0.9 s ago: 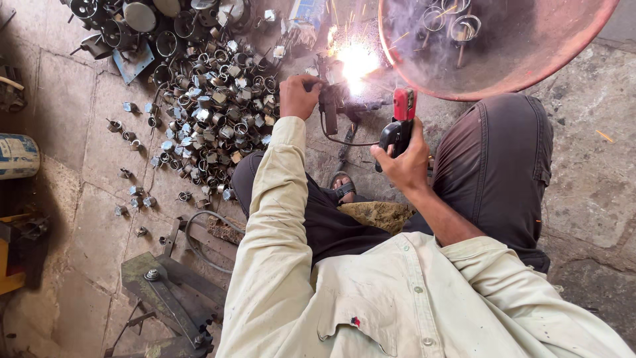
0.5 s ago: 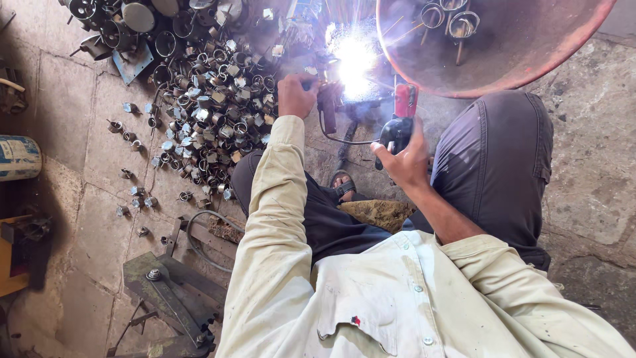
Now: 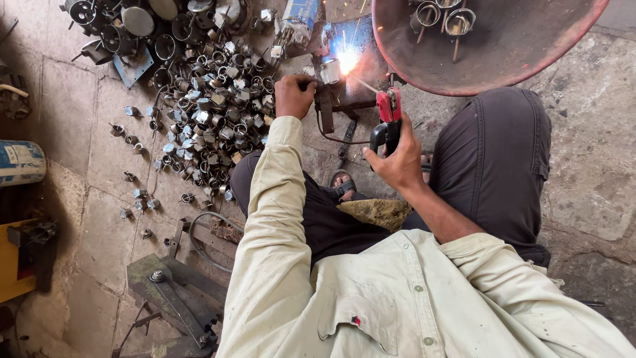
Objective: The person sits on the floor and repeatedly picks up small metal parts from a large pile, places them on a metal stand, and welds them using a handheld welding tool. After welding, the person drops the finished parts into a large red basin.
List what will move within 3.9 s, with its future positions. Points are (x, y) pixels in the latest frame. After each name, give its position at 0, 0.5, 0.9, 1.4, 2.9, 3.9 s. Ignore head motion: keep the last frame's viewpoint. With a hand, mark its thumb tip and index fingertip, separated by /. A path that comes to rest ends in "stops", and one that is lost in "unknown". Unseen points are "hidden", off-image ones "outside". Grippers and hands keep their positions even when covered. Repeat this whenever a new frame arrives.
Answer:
right hand: (366, 149)/(393, 110) (367, 150)/(392, 120) (366, 151)/(390, 120) (365, 151)/(388, 125) (368, 143)/(394, 122) (364, 149)/(387, 118)

